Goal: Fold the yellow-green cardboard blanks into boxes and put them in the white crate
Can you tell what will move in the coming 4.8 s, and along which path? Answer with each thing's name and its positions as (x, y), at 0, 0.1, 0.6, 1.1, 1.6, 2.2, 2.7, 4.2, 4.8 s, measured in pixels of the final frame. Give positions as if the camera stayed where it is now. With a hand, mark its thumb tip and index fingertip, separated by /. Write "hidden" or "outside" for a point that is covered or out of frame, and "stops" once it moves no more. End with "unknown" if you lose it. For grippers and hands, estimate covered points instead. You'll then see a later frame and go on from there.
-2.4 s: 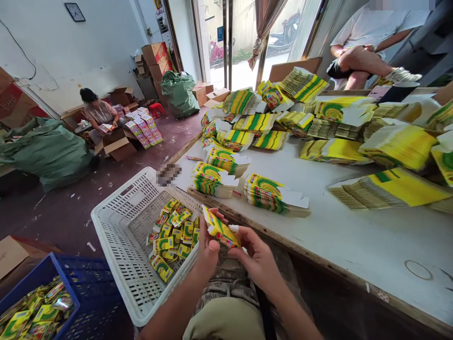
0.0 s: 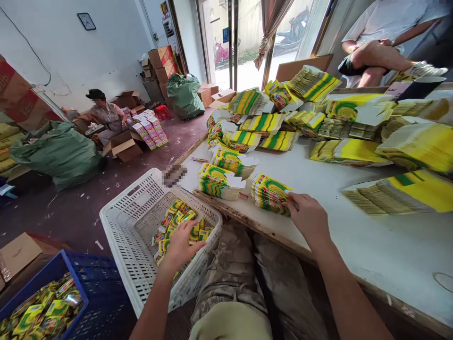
yellow-green cardboard box: (273, 187) (272, 185) (261, 195) (225, 226) (236, 236) (242, 259) (234, 242) hidden hidden
yellow-green cardboard box: hidden hidden hidden (273, 187) (273, 187) (273, 187) (273, 187) (230, 230) (229, 239)
left hand: (203, 241)/(198, 221) (219, 247)/(216, 228) (252, 261)/(243, 224) (220, 227)/(230, 224) (235, 265)/(227, 214) (244, 272)/(245, 245) (237, 257)/(232, 233) (227, 227)/(240, 218) (226, 246)/(238, 230)
right hand: (288, 200)/(285, 193) (286, 201)/(285, 192) (267, 211)/(274, 203) (232, 250)/(235, 236) (254, 245)/(244, 248) (240, 252)/(242, 222) (242, 251)/(232, 233) (245, 239)/(251, 246) (229, 248)/(239, 246)

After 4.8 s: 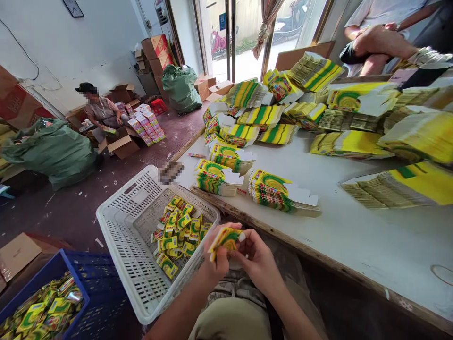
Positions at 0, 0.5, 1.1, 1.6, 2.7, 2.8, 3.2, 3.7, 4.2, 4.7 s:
yellow-green cardboard box: (226, 240) (221, 239) (238, 241) (242, 259) (237, 242) (235, 244) (237, 240) hidden hidden hidden
yellow-green cardboard box: (272, 181) (272, 181) (272, 181) (272, 181) (272, 181) (272, 181) (272, 181) (274, 182) (260, 195) (230, 232)
left hand: (223, 246)/(235, 229) (225, 233)/(226, 225) (229, 269)/(229, 213) (248, 272)/(248, 240) (239, 258)/(237, 227) (239, 261)/(236, 230) (236, 259)/(237, 231) (205, 242)/(201, 223) (254, 263)/(246, 227) (214, 231)/(223, 214)
right hand: (227, 248)/(237, 245) (224, 260)/(234, 251) (256, 243)/(249, 246) (247, 243)/(234, 227) (244, 249)/(235, 228) (244, 252)/(235, 237) (242, 250)/(236, 236) (289, 197)/(286, 190) (272, 210)/(279, 206) (240, 250)/(243, 239)

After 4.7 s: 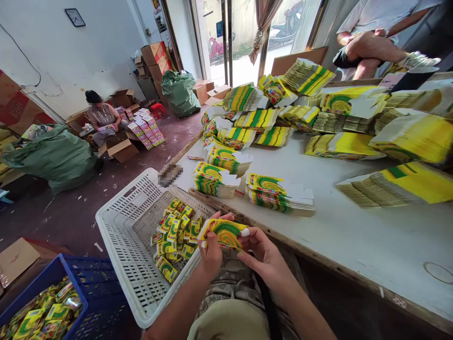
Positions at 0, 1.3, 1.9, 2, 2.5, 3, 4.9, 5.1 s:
yellow-green cardboard box: (226, 232) (242, 254) (236, 240) (238, 236) (234, 241) hidden hidden hidden
yellow-green cardboard box: (267, 184) (267, 184) (267, 184) (267, 184) (267, 184) (266, 185) (242, 252) (239, 249)
left hand: (211, 231)/(220, 215) (250, 272)/(243, 232) (237, 257)/(233, 225) (234, 253)/(232, 229) (236, 259)/(234, 232) (197, 242)/(191, 221) (244, 265)/(243, 230) (239, 264)/(242, 235)
right hand: (237, 251)/(240, 239) (251, 243)/(259, 215) (247, 246)/(234, 231) (249, 241)/(241, 228) (243, 249)/(240, 243) (277, 195)/(275, 189) unknown

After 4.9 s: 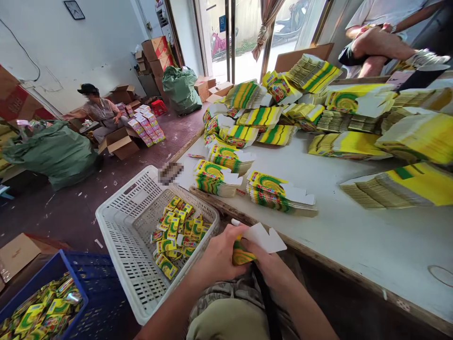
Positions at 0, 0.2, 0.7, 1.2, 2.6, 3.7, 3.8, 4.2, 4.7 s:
yellow-green cardboard box: (243, 251) (241, 248) (231, 238) (230, 236) hidden hidden hidden hidden hidden
yellow-green cardboard box: (269, 183) (269, 183) (269, 183) (269, 183) (227, 223) (242, 251) (240, 249) (237, 238) (238, 237)
left hand: (246, 264)/(245, 229) (240, 263)/(244, 234) (232, 252)/(228, 229) (226, 248)/(222, 226) unknown

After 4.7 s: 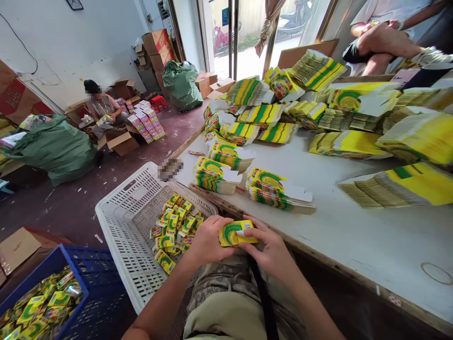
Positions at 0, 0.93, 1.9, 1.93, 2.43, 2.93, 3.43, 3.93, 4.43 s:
yellow-green cardboard box: (269, 178) (265, 185) (229, 221) (228, 221) (235, 235) (242, 249) (237, 239) (234, 239) (185, 222)
left hand: (235, 249)/(235, 224) (246, 265)/(240, 228) (221, 220)/(225, 214) (222, 218)/(225, 216) (244, 265)/(233, 213) (248, 266)/(246, 229) (234, 251)/(231, 222) (238, 256)/(234, 227) (195, 230)/(187, 210)
right hand: (242, 242)/(239, 237) (270, 198)/(280, 196) (238, 237)/(237, 231) (238, 236)/(237, 232) (248, 243)/(236, 242) (244, 236)/(235, 223) (247, 242)/(236, 222) (246, 246)/(238, 242) (276, 192)/(278, 182)

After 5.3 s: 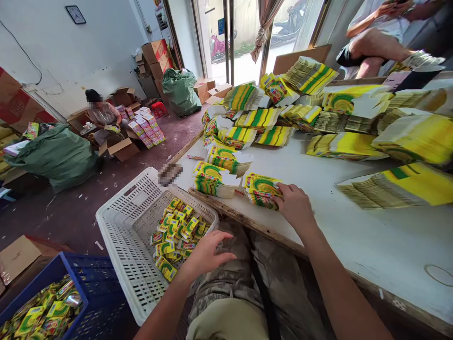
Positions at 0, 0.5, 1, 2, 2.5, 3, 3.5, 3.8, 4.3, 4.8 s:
yellow-green cardboard box: (264, 185) (212, 233) (219, 225) (239, 246) (235, 244) (230, 241) (225, 237) hidden hidden hidden
yellow-green cardboard box: hidden (265, 184) (265, 184) (265, 184) (265, 184) (265, 184) (265, 184) (265, 185) (242, 203) (219, 227)
left hand: (237, 257)/(235, 240) (198, 220)/(219, 218) (214, 227)/(219, 221) (250, 269)/(239, 228) (238, 260)/(239, 232) (233, 255)/(228, 231) (221, 248)/(219, 226) (192, 233)/(185, 215) (236, 246)/(235, 218) unknown
right hand: (276, 195)/(275, 186) (229, 248)/(229, 229) (227, 243)/(225, 231) (247, 235)/(247, 216) (233, 247)/(232, 223) (243, 247)/(233, 235) (236, 241)/(233, 222) (275, 194)/(274, 187) (252, 213)/(262, 207) (226, 245)/(231, 238)

